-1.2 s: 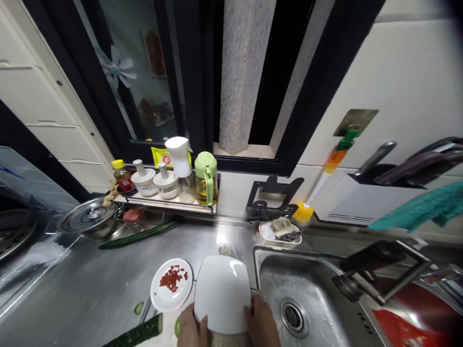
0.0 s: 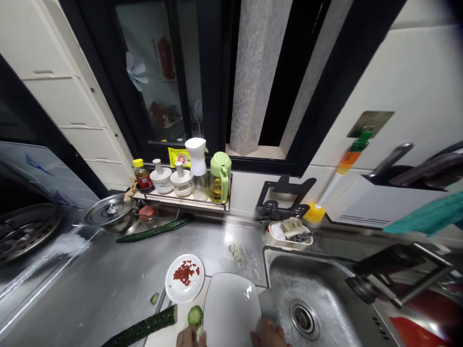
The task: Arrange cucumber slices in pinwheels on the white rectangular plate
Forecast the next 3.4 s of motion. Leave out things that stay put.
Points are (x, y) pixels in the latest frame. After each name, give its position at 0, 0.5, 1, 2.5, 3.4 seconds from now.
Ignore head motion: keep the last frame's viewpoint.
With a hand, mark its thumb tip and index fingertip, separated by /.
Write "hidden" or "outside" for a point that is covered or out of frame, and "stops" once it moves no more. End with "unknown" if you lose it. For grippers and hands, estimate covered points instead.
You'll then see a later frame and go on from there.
cucumber half slice: hidden hidden (197, 318) (231, 292) (232, 282)
cucumber half slice: hidden hidden hidden (235, 310) (235, 298)

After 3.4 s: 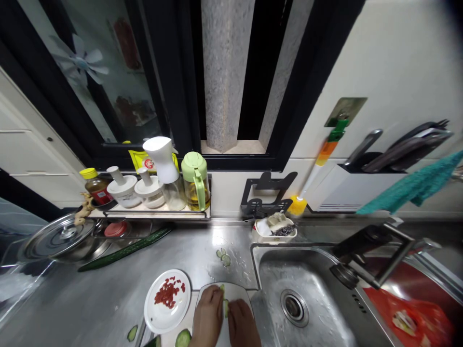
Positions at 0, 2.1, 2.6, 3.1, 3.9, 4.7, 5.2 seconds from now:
cucumber half slice: hidden hidden hidden hidden hidden (180, 342) (200, 339)

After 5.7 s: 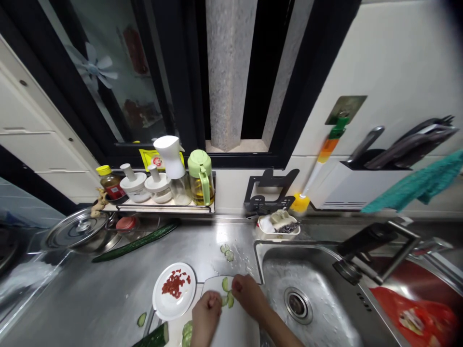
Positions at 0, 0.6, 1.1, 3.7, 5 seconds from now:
cucumber half slice: hidden hidden hidden outside (243, 322)
left hand: (220, 299)/(220, 302) (218, 295)/(222, 297) (218, 295)/(223, 294) (230, 336)/(230, 331) (234, 322)/(239, 319)
right hand: (238, 292)/(233, 290) (235, 283)/(233, 285) (235, 283)/(232, 285) (237, 344)/(236, 344) (257, 308)/(252, 311)

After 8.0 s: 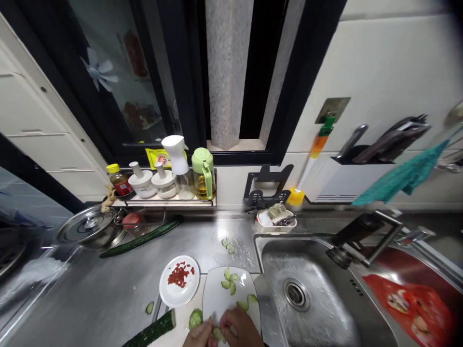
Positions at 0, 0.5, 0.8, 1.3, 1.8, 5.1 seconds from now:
cucumber half slice: (216, 333) (235, 312) (243, 300) (245, 296) stops
cucumber half slice: hidden (243, 329) (251, 319) (253, 315) (251, 309) (251, 312)
left hand: (214, 316)/(212, 338) (237, 313)/(233, 309) (241, 299)/(241, 305) (239, 294)/(244, 299) (241, 292)/(245, 299) unknown
right hand: (225, 328)/(222, 331) (250, 331)/(246, 326) (256, 317)/(253, 316) (255, 308)/(252, 311) (255, 307)/(250, 310) (222, 341)/(212, 319)

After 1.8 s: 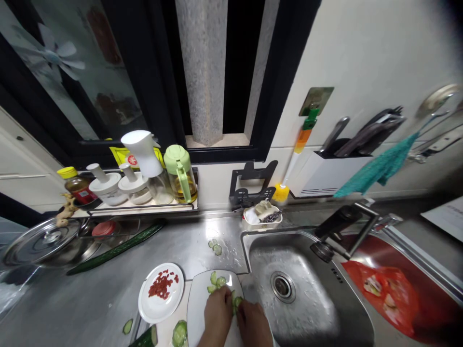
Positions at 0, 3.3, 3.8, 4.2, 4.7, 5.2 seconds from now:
cucumber half slice: hidden hidden (207, 342) (214, 325) stops
right hand: (243, 308)/(238, 312) outside/(197, 328) (216, 345)/outside unknown

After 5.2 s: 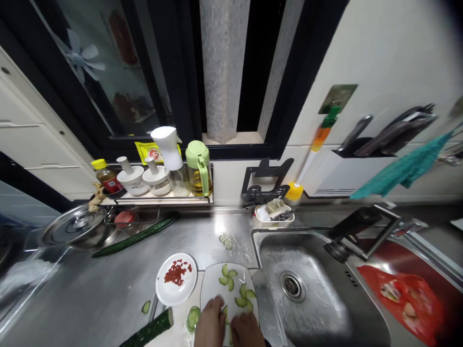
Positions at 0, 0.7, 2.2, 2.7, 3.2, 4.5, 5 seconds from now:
cucumber half slice: hidden hidden (196, 316) (195, 317) (205, 329) (222, 326) (222, 326)
left hand: (218, 315)/(224, 308) (220, 311)/(226, 311) (186, 320)/(192, 308) (187, 320)/(192, 321) unknown

